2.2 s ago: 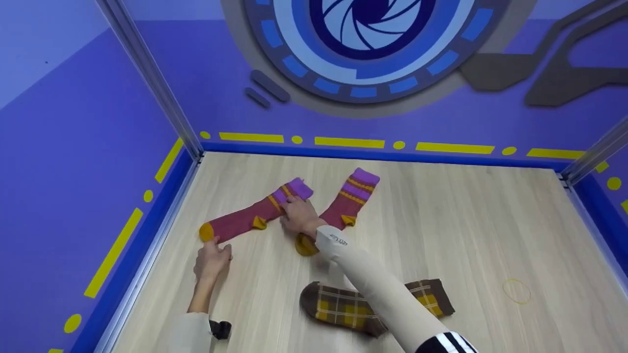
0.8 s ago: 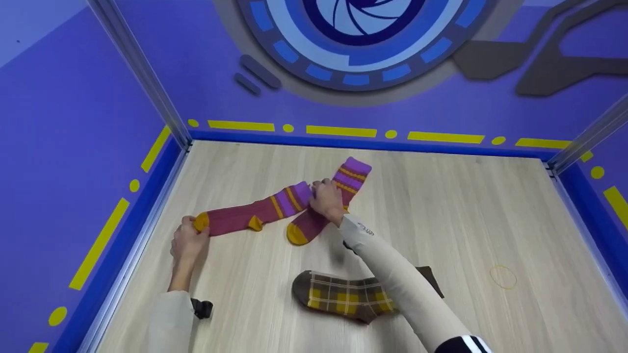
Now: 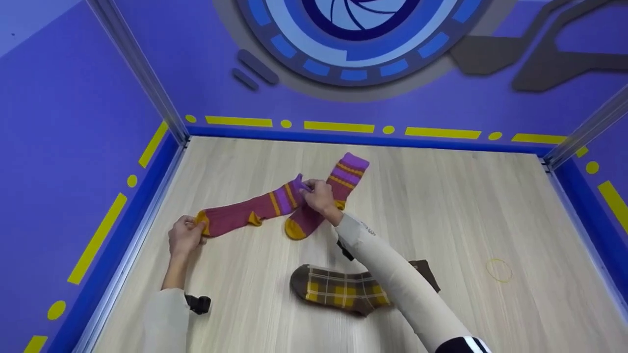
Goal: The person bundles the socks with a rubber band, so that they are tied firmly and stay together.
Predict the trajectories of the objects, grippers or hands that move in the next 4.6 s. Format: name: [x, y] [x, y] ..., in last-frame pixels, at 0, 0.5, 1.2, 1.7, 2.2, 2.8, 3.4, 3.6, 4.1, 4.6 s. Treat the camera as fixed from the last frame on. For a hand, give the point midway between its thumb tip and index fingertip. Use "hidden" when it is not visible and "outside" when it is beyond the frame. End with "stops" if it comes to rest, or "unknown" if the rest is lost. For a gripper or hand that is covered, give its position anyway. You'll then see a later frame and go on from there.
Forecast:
maroon sock with purple striped cuff: [250, 209] [255, 212] [292, 213] [316, 217] [337, 225] [349, 244] [363, 275] [362, 286] [360, 286] [351, 267]
brown and yellow plaid socks: [360, 291] [360, 291] [360, 291] [360, 291] [360, 291] [360, 291] [360, 291] [360, 291] [352, 314] [347, 292]
left hand: [207, 226] [200, 222] [237, 217] [258, 219] [277, 224] [289, 238] [304, 266] [304, 276] [307, 283] [300, 259]
right hand: [305, 191] [318, 190] [364, 195] [390, 207] [412, 214] [426, 236] [444, 269] [441, 283] [435, 287] [422, 271]

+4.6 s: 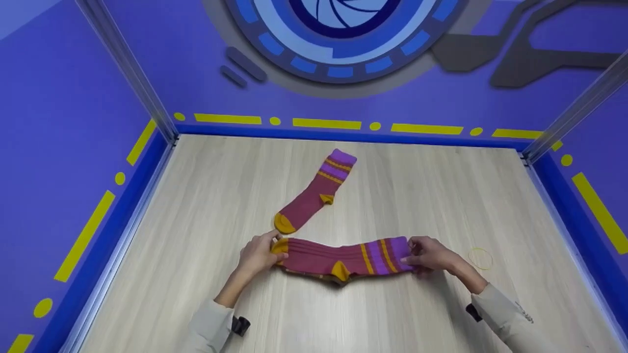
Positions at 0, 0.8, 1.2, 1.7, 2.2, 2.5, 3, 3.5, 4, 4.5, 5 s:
maroon sock with purple striped cuff: [317, 192] [317, 192] [317, 192] [313, 194] [316, 194] [323, 204] [327, 214] [325, 215] [322, 225] [323, 227] [329, 231]
left hand: [290, 252] [281, 232] [284, 235] [283, 235] [283, 234] [278, 227] [273, 217] [276, 216] [277, 220] [277, 213] [283, 210]
right hand: [408, 261] [372, 210] [344, 195] [342, 200] [340, 198] [344, 212] [373, 203] [383, 209] [382, 211] [380, 206] [385, 216]

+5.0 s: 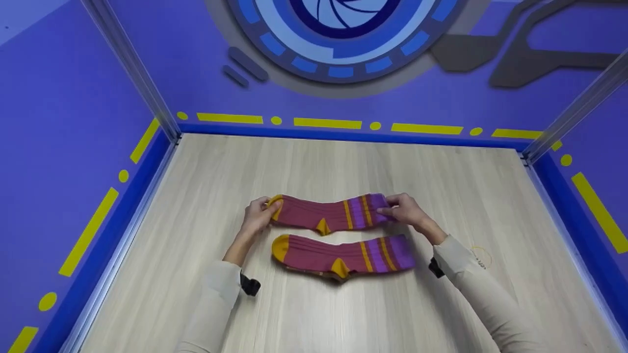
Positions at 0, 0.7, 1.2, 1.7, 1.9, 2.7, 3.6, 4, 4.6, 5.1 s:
maroon sock with purple striped cuff: [325, 215] [328, 204] [334, 209] [339, 216] [341, 218] [341, 256] [340, 257] [339, 241] [340, 235] [339, 235]
left hand: [284, 208] [279, 197] [283, 200] [287, 208] [287, 210] [283, 245] [286, 249] [291, 233] [293, 229] [324, 218]
right hand: [385, 214] [397, 208] [404, 207] [412, 214] [413, 216] [416, 250] [402, 248] [401, 235] [400, 231] [399, 224]

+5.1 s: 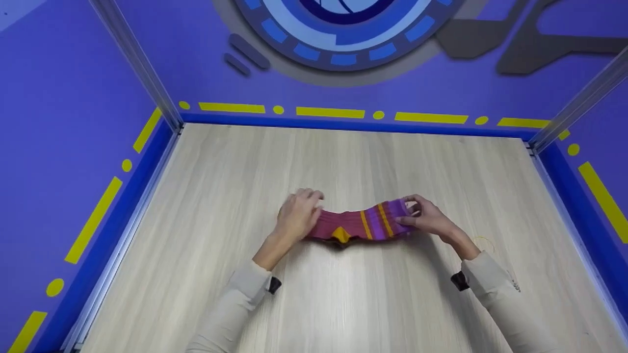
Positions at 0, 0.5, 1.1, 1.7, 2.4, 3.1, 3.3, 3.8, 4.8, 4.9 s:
yellow rubber band: [484, 246] [484, 246] [484, 246] [484, 246] [481, 246] [484, 239] [480, 238] [474, 242] [456, 213] [452, 213]
left hand: [326, 207] [373, 215] [378, 221] stops
right hand: [401, 214] [386, 212] [381, 216] [443, 216] [484, 244] [492, 244] [488, 244] [475, 245] [460, 211] [452, 209]

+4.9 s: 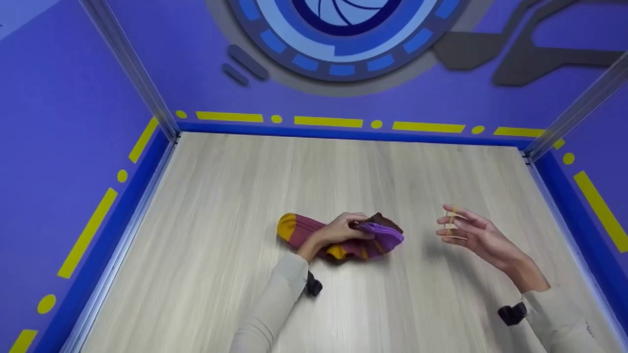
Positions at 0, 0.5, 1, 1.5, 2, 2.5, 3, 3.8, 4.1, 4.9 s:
brown and yellow plaid socks: [382, 219] [383, 218] [390, 217] [388, 214] [386, 211] [389, 209] [393, 217] [394, 225] [396, 222] hidden
yellow rubber band: [452, 225] [425, 212] [399, 220] [385, 230] [378, 228] [380, 226] [385, 232] [383, 235] stops
left hand: [376, 237] [379, 235] [387, 234] [388, 234] [379, 227] [382, 225] [386, 229] [383, 232] [375, 229] [384, 236]
right hand: [451, 220] [423, 217] [403, 225] [390, 232] [385, 237] [395, 240] [395, 230] [398, 233] [400, 235] [399, 228]

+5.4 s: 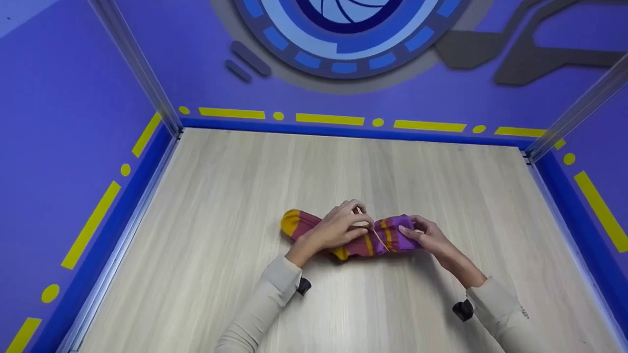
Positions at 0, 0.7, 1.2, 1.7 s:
maroon sock with purple striped cuff: [343, 247] [344, 238] [344, 236] [348, 215]
yellow rubber band: [378, 237] [384, 238] [383, 236] [383, 212]
left hand: [372, 232] [314, 230] [307, 232] [312, 214]
right hand: [402, 227] [416, 227] [396, 238] [399, 215]

